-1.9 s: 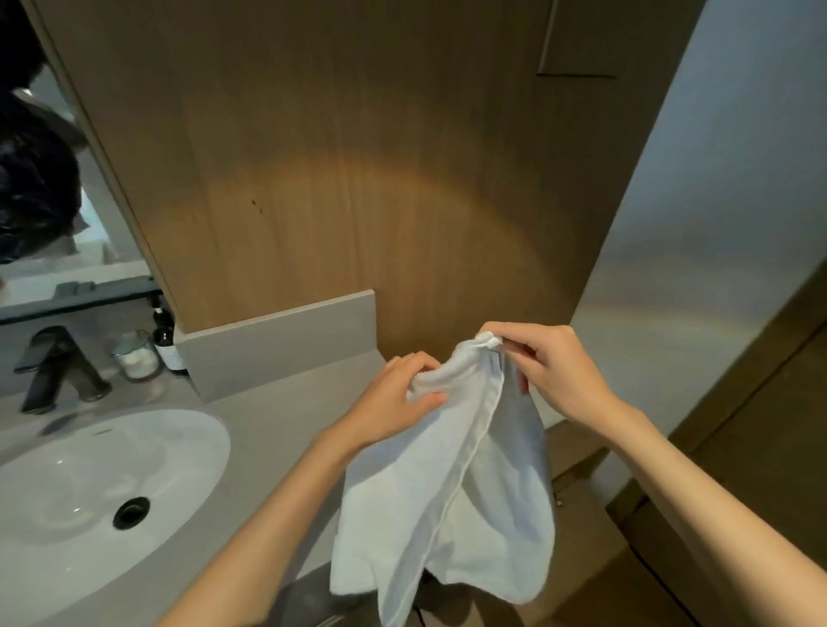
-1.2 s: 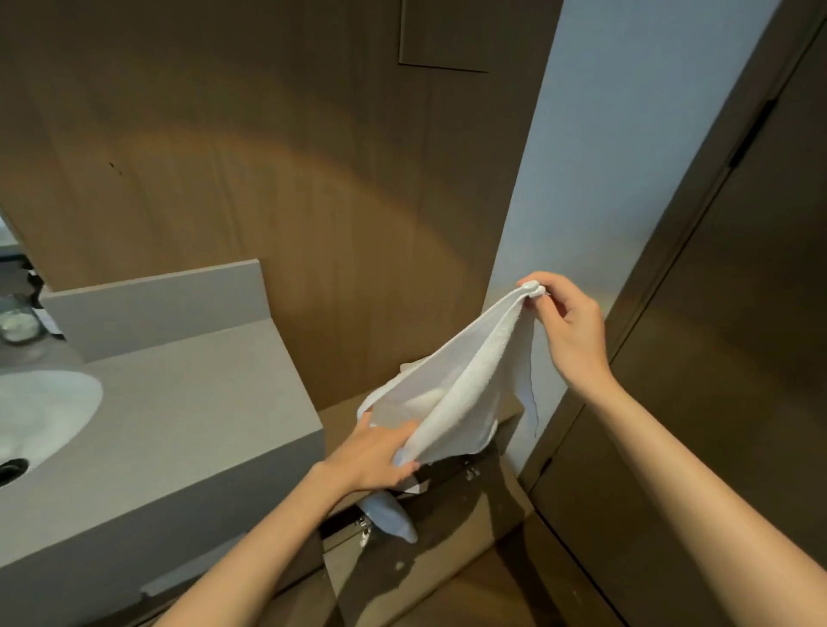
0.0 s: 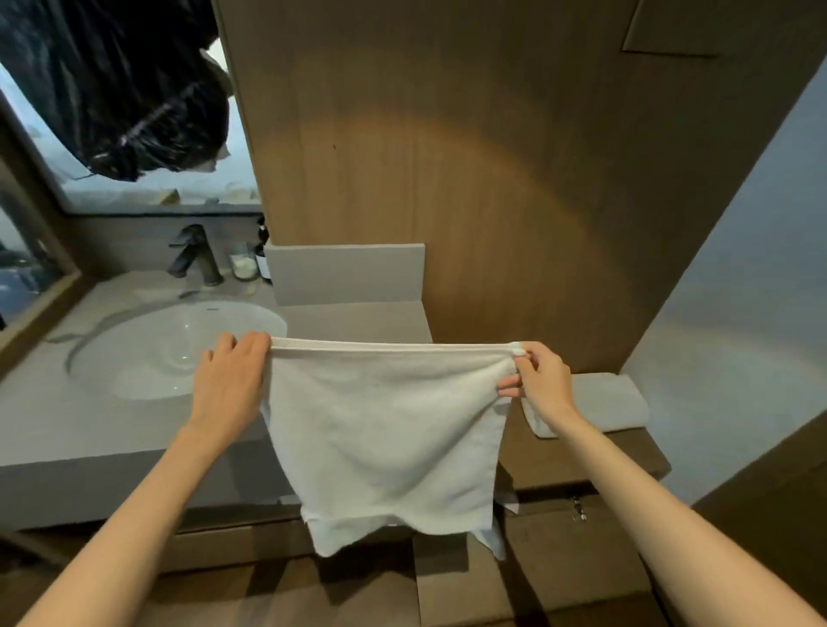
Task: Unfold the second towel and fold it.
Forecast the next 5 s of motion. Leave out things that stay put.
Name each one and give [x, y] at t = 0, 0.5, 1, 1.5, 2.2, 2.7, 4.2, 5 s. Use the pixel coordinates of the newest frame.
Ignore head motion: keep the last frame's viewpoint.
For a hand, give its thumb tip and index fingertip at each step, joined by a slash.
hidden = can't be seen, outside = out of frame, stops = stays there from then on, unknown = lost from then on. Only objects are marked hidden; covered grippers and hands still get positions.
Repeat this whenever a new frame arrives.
white hand towel: [390, 437] [350, 384] [357, 372] [361, 369] [349, 355] [351, 362] [356, 376] [362, 384]
left hand: [238, 382]/[252, 364] [257, 288]/[251, 298] [280, 294]/[274, 296] [292, 310]/[289, 304] [293, 339]/[295, 333] [279, 407]/[274, 393] [318, 398]/[319, 378] [329, 393]/[332, 373]
right hand: [521, 354]/[511, 351] [456, 291]/[455, 291] [438, 291]/[436, 290] [430, 309]/[424, 306] [358, 345]/[350, 338] [322, 398]/[318, 385] [441, 408]/[458, 386] [340, 391]/[342, 374]

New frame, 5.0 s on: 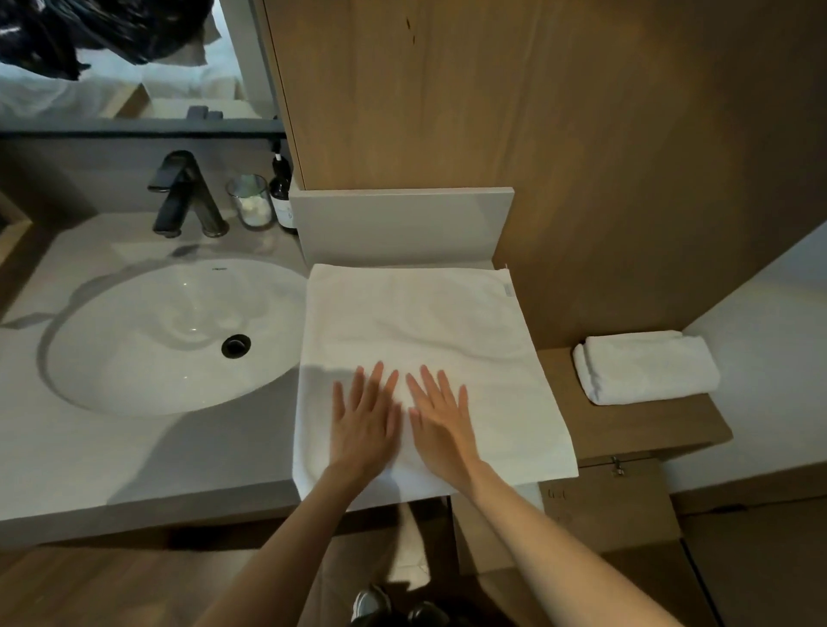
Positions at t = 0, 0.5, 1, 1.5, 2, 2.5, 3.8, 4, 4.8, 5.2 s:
white hand towel: [420, 372] [420, 372] [420, 372] [420, 372] [420, 372] [420, 372] [420, 372] [420, 372] [393, 387] [400, 384]
left hand: [398, 407]/[394, 373] [357, 393]/[352, 378] [378, 363]/[373, 327] [381, 332]/[381, 321] [395, 323]/[389, 294] [422, 301]/[422, 277] [356, 402]/[355, 369] [342, 409]/[341, 378] [367, 436]/[361, 440] [407, 407]/[404, 404]
right hand: [411, 404]/[407, 374] [464, 382]/[470, 352] [421, 370]/[419, 337] [425, 332]/[423, 310] [433, 295]/[435, 274] [476, 283]/[479, 264] [464, 401]/[462, 369] [479, 400]/[482, 368] [471, 373]/[441, 346] [429, 337]/[400, 339]

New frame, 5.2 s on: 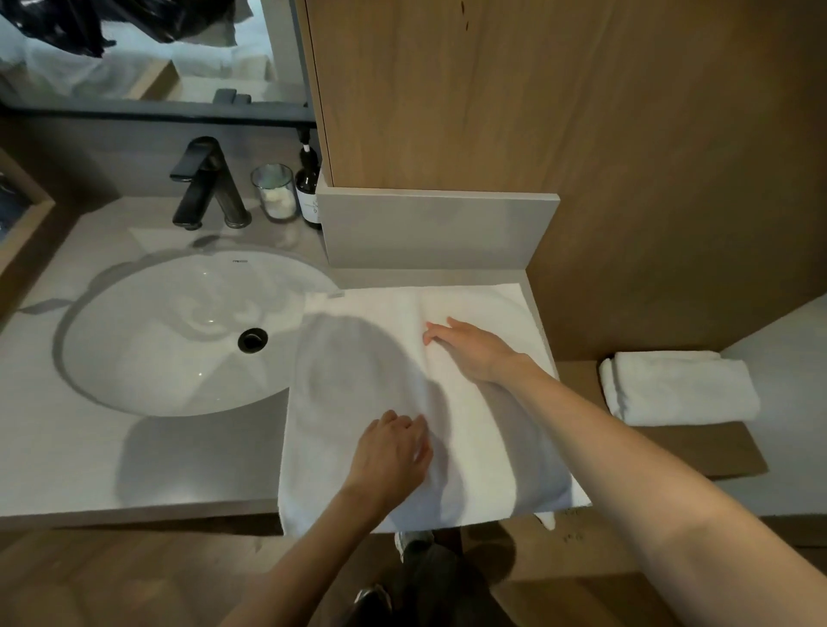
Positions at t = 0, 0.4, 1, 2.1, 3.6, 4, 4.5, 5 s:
white hand towel: [420, 398] [418, 399] [427, 396] [424, 440] [501, 315] [444, 339] [438, 391] [439, 388]
left hand: [428, 428]/[424, 423] [332, 380]/[306, 348] [308, 370]/[302, 369] [277, 363]/[268, 332] [274, 219]/[288, 213] [271, 351]/[280, 339] [286, 441]/[284, 435] [313, 405]/[305, 413]
right hand: [455, 352]/[424, 351] [473, 373]/[459, 350] [525, 360]/[546, 336] [588, 406]/[588, 380] [755, 294]/[773, 286] [611, 385]/[612, 341] [573, 455]/[587, 444] [562, 423]/[567, 411]

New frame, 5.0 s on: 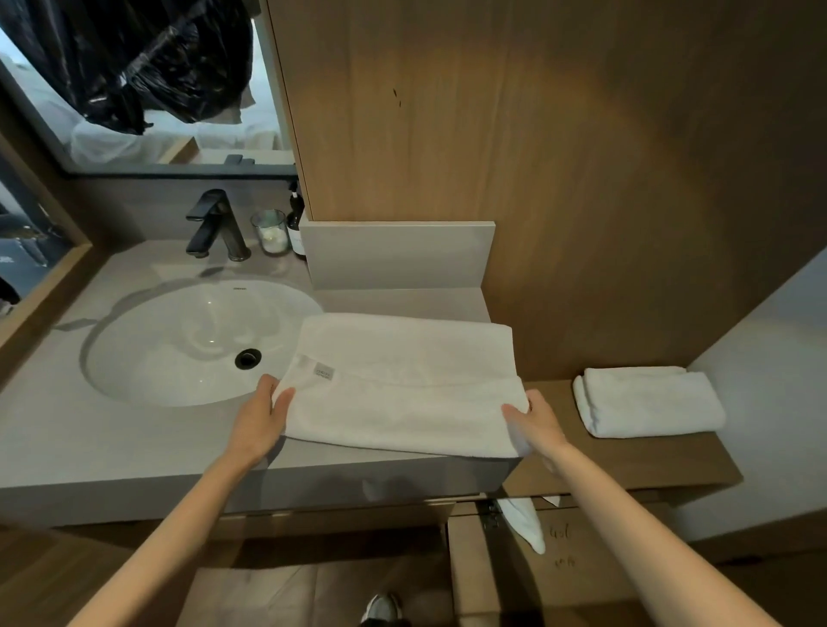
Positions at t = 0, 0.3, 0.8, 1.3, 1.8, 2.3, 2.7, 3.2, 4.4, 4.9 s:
white hand towel: [403, 384] [405, 380] [401, 380] [402, 389] [402, 389] [402, 389] [399, 401] [409, 383] stops
left hand: [290, 389]/[284, 396] [289, 380]/[282, 390] [287, 385]/[284, 391] [392, 408]/[391, 377] [355, 416]/[352, 379] [307, 488]/[337, 431] [290, 463]/[319, 439] [294, 359]/[280, 368] [405, 375]/[398, 346] [348, 377]/[344, 348]
right hand: [503, 403]/[510, 397] [508, 392]/[517, 387] [508, 393]/[509, 392] [393, 440]/[406, 400] [446, 421]/[447, 383] [497, 461]/[458, 418] [509, 437]/[486, 426] [513, 356]/[522, 358] [394, 400]/[406, 368] [457, 385]/[460, 355]

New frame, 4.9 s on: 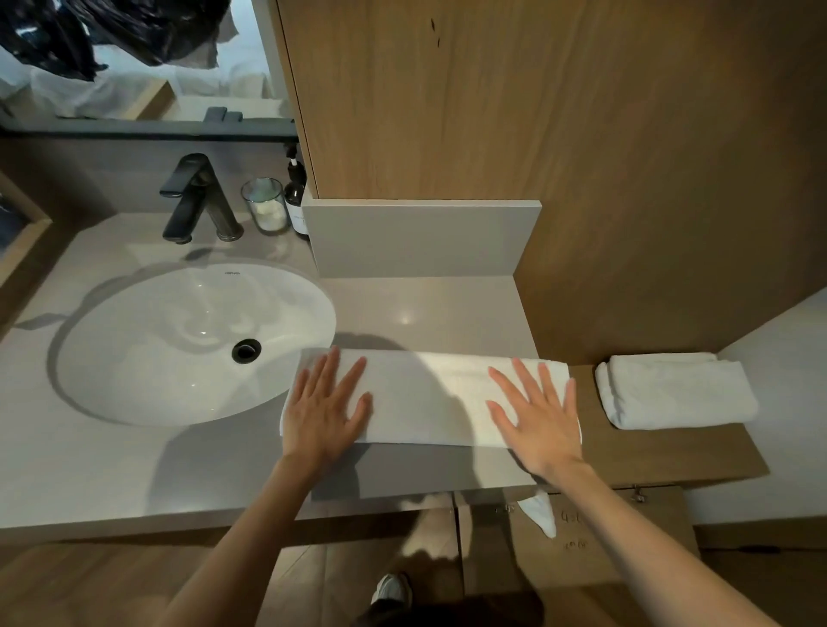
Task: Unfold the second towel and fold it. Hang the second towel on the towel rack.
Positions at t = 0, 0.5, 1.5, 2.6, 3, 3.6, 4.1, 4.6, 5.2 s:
white hand towel: [429, 398] [429, 398] [816, 558] hidden hidden hidden hidden hidden hidden
left hand: [366, 393]/[359, 356] [354, 394]/[340, 355] outside/[820, 412] unknown
right hand: [493, 402]/[496, 365] [526, 397]/[535, 369] outside unknown

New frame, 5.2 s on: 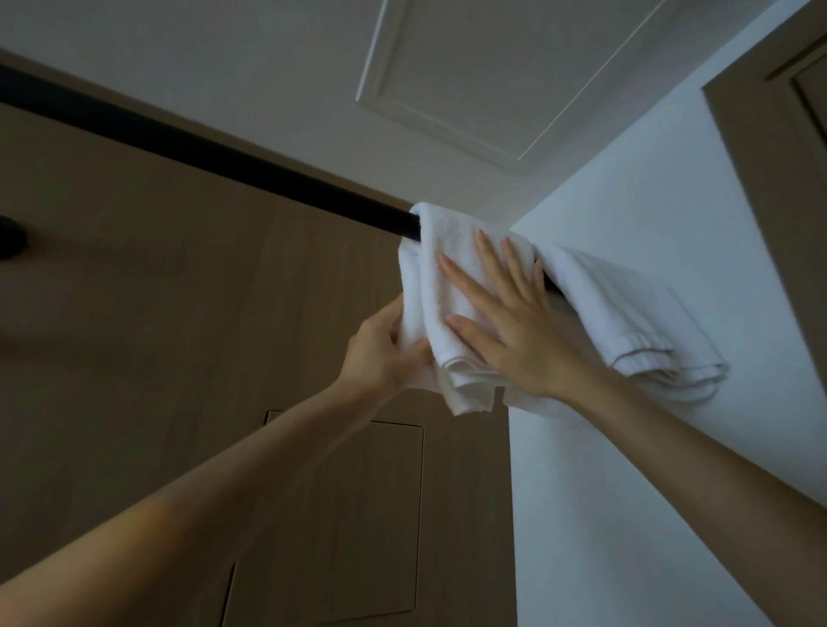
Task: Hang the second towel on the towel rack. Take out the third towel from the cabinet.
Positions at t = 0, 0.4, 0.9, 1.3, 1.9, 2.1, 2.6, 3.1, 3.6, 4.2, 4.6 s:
white hand towel: [468, 308] [480, 300] [493, 307] [493, 327] [493, 327] [493, 327] hidden hidden hidden hidden hidden
left hand: [448, 334]/[439, 301] [449, 354]/[459, 305] [454, 369]/[452, 320] [430, 364]/[417, 321] outside/[329, 621] outside unknown
right hand: [449, 318]/[444, 254] [499, 369]/[477, 291] [542, 363]/[491, 298] [547, 393]/[524, 318] outside outside unknown

